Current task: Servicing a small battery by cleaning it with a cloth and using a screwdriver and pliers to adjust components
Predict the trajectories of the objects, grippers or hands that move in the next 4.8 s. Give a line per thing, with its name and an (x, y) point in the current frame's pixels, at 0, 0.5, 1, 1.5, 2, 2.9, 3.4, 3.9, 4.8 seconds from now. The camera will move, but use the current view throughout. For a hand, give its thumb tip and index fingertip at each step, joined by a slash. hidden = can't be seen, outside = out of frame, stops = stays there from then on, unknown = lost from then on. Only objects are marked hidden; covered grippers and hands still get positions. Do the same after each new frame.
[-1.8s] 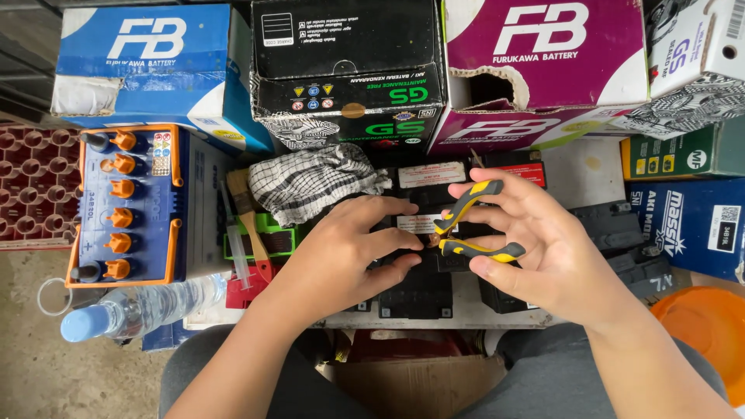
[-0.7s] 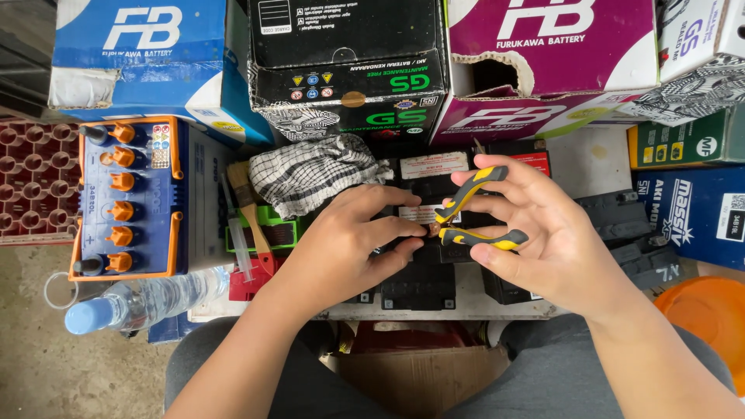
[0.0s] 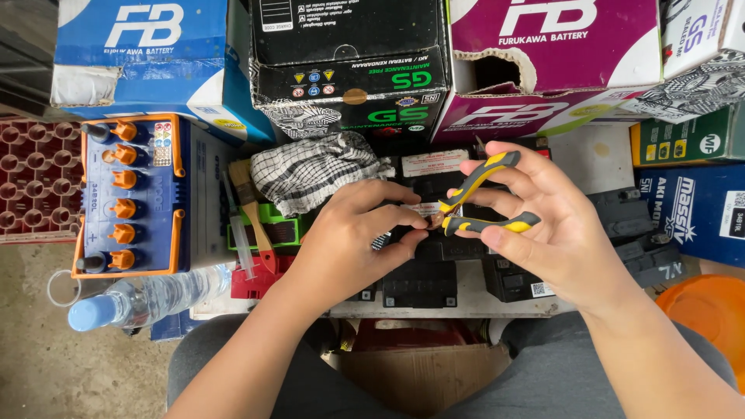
left hand: (422, 229)/(422, 225) (417, 226)/(417, 230) (413, 226)/(415, 231) (415, 219)/(413, 212) (388, 221)/(399, 217) (308, 267)/(331, 268) (297, 265)/(315, 259) (297, 263)/(313, 255) (332, 245)/(327, 244)
right hand: (485, 231)/(488, 152) (493, 220)/(490, 147) (495, 215)/(493, 148) (498, 215)/(498, 145) (501, 218)/(502, 146) (496, 225)/(498, 150) (495, 225)/(499, 150) (495, 226)/(500, 150) (500, 224)/(506, 145)

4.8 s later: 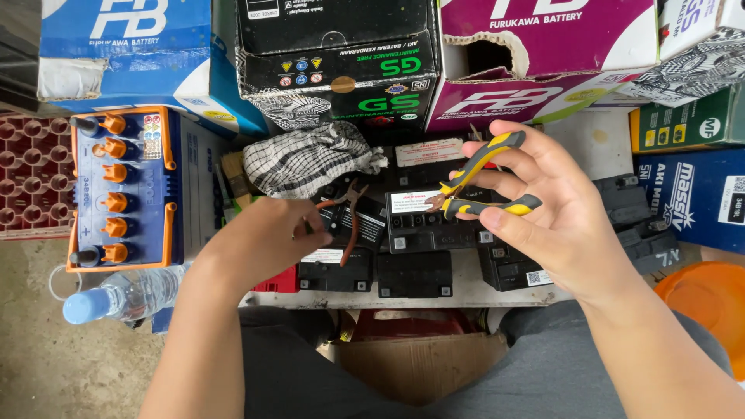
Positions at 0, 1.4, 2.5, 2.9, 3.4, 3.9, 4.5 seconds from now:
yellow and black pliers: (463, 191) (456, 209) (464, 202) (456, 211) (462, 216) (459, 224) (457, 225)
left hand: (323, 237)/(319, 237) (411, 243)/(426, 217) (411, 242)/(416, 219) (411, 241)/(419, 218) (410, 241)/(411, 219) stops
right hand: (487, 213)/(493, 133) (471, 251)/(466, 157) (484, 238)/(480, 148) (476, 251)/(467, 164) (483, 256)/(466, 175) (477, 269)/(454, 201) (481, 271)/(459, 203)

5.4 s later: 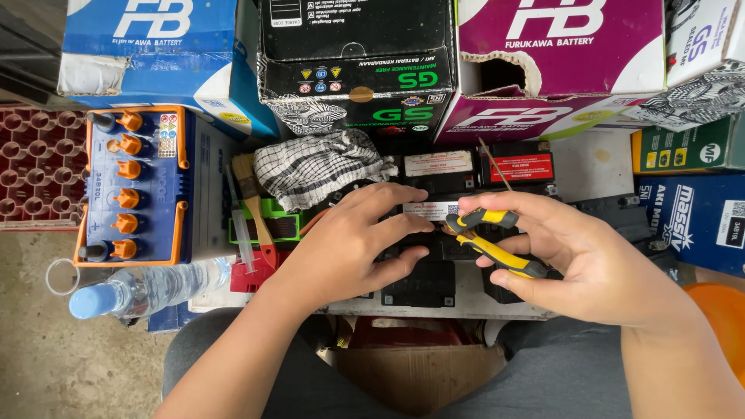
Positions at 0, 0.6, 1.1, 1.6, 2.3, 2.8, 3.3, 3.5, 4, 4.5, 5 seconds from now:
yellow and black pliers: (475, 233) (475, 232) (475, 230) (477, 229) (477, 222) (478, 213) stops
left hand: (424, 251)/(426, 226) (424, 251)/(427, 229) (424, 249)/(429, 229) (424, 249)/(431, 229) (423, 250)/(434, 229) (425, 249)/(435, 230) (422, 243)/(436, 229) (425, 240)/(434, 230) (433, 231)/(432, 230) (430, 224)/(429, 230) (434, 234)/(433, 234)
right hand: (497, 280)/(473, 204) (500, 278)/(479, 201) (499, 277)/(482, 197) (501, 273)/(483, 196) (491, 245)/(497, 197) (481, 224)/(503, 185) (484, 220)/(509, 178) (488, 219)/(508, 179) (488, 216)/(508, 174) (488, 217)/(506, 177) (486, 217)/(502, 180)

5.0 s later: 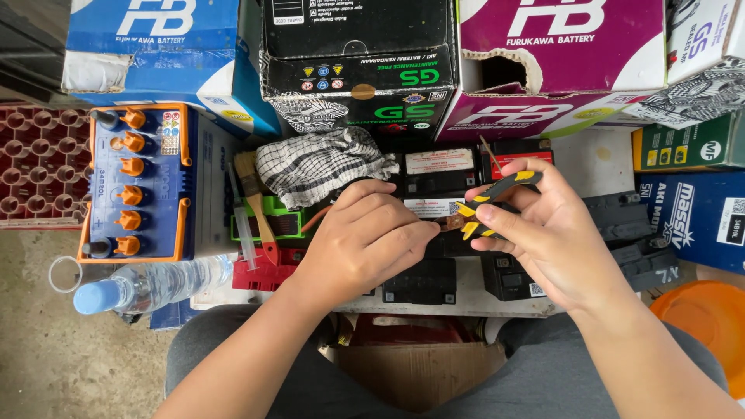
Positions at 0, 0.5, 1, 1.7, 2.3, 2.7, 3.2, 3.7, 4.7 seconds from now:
yellow and black pliers: (480, 206) (489, 200) (495, 195) (494, 194) (494, 196) (494, 195) (492, 196) (479, 206) (457, 226)
left hand: (433, 230)/(432, 229) (399, 217)/(399, 219) (322, 243)/(331, 253) (319, 260)/(323, 258) (309, 258)/(325, 257) (311, 258)/(325, 255) (309, 254)/(321, 259) (392, 194)/(389, 189) (430, 227)/(435, 206)
right hand: (485, 214)/(501, 177) (499, 204)/(520, 167) (507, 198)/(532, 161) (504, 199)/(531, 161) (504, 201)/(532, 161) (504, 200)/(532, 161) (503, 201)/(530, 161) (486, 213)/(507, 177) (458, 268)/(486, 159)

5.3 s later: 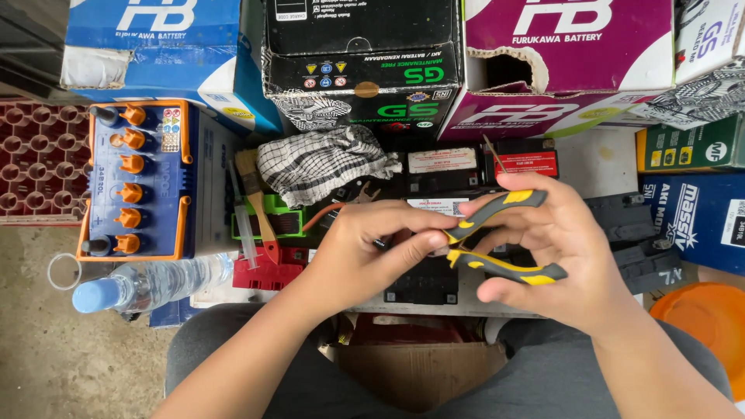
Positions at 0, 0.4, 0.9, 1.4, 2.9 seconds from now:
yellow and black pliers: (475, 240) (528, 206) (500, 218) stops
left hand: (442, 241)/(456, 223) (450, 267)/(451, 203) (447, 260)/(451, 220) (447, 258)/(458, 224) (448, 259)/(457, 224)
right hand: (484, 296)/(502, 185) (534, 238)/(555, 146) (506, 260)/(514, 153) (498, 265)/(499, 167) (498, 238)/(514, 178)

